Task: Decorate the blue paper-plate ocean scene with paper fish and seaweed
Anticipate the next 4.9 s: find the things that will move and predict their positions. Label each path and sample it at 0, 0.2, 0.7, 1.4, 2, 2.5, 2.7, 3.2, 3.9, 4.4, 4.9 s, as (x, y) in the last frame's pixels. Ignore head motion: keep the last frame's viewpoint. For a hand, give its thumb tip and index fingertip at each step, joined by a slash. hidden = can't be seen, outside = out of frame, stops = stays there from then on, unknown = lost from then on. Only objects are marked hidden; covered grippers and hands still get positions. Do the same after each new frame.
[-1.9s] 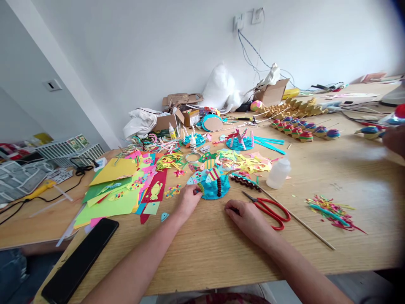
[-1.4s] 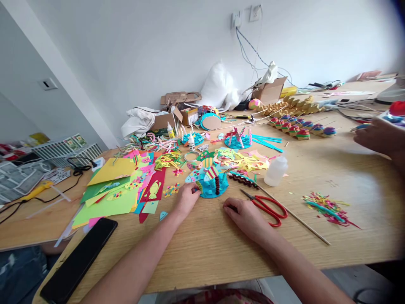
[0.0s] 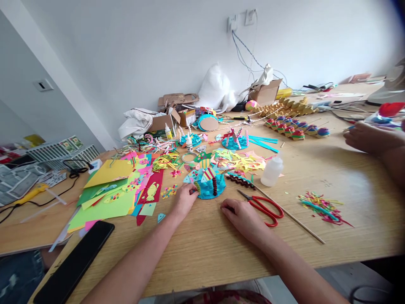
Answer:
right hand: (225, 208)/(219, 212) (225, 209)/(220, 212) (225, 208)/(220, 212) (222, 221)/(216, 227) (203, 247)/(200, 257) (201, 238)/(200, 244) (190, 243)/(193, 250) (182, 239)/(178, 243) (181, 241)/(176, 244) stops

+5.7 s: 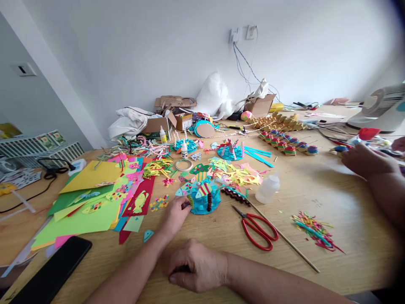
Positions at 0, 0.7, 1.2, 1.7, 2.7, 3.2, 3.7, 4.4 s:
right hand: (172, 283)/(168, 284) (174, 280)/(169, 282) (225, 222)/(220, 228) (227, 206)/(219, 196) (225, 201)/(216, 191) (225, 205)/(215, 195) (224, 206)/(216, 194) (224, 208)/(216, 196)

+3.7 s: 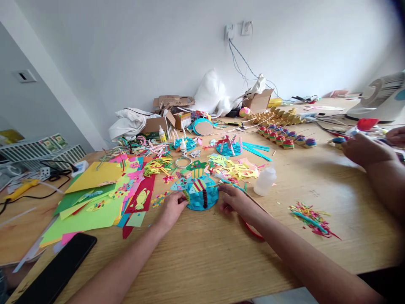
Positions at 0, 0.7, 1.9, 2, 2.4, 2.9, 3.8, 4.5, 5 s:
small light-blue paper fish-head cutout: (150, 228) (150, 228) (150, 228) (150, 228) (152, 245) (165, 252) (151, 216) (142, 194) (142, 194)
left hand: (186, 202)/(187, 202) (185, 202)/(186, 203) (186, 202)/(187, 202) (186, 202)/(186, 202) (187, 202)/(187, 202) (187, 202)/(188, 202) (186, 202)/(186, 203) (188, 194)/(187, 189) (186, 202)/(186, 202)
right hand: (223, 199)/(215, 189) (223, 201)/(215, 190) (170, 299)/(161, 270) outside/(155, 267) (153, 302)/(150, 250) (174, 290)/(165, 266) (176, 277)/(176, 278) unknown

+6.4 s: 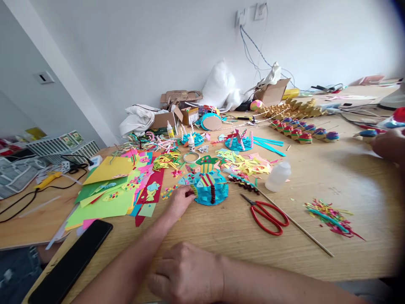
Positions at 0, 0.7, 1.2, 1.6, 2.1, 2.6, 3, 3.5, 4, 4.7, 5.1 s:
right hand: (157, 286)/(163, 287) (189, 258)/(187, 259) (190, 225)/(180, 220) (184, 251)/(180, 229) (174, 261)/(172, 220) (169, 258)/(167, 218) (169, 264)/(175, 258) (162, 257)/(173, 251) (173, 255)/(166, 251) (172, 262)/(174, 260) (169, 268)/(179, 259)

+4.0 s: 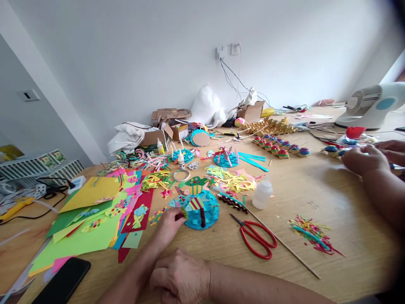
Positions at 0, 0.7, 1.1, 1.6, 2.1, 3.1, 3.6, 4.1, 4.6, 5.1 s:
right hand: (160, 297)/(152, 293) outside/(161, 303) outside/(166, 301) (163, 303)/(172, 295) (168, 287)/(175, 287) (169, 293)/(175, 291) (169, 294)/(176, 293) outside/(166, 275) (164, 290)/(154, 250) outside/(154, 255)

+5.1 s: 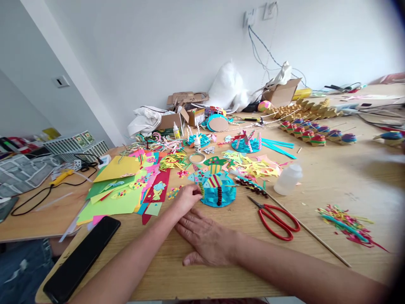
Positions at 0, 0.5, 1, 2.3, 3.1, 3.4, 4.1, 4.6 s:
right hand: (182, 263)/(173, 221) (178, 257)/(188, 254) (181, 258)/(193, 256) (247, 198)/(236, 184) (245, 198)/(234, 182) (245, 198)/(233, 184) (243, 196)/(233, 182) (244, 198)/(233, 180)

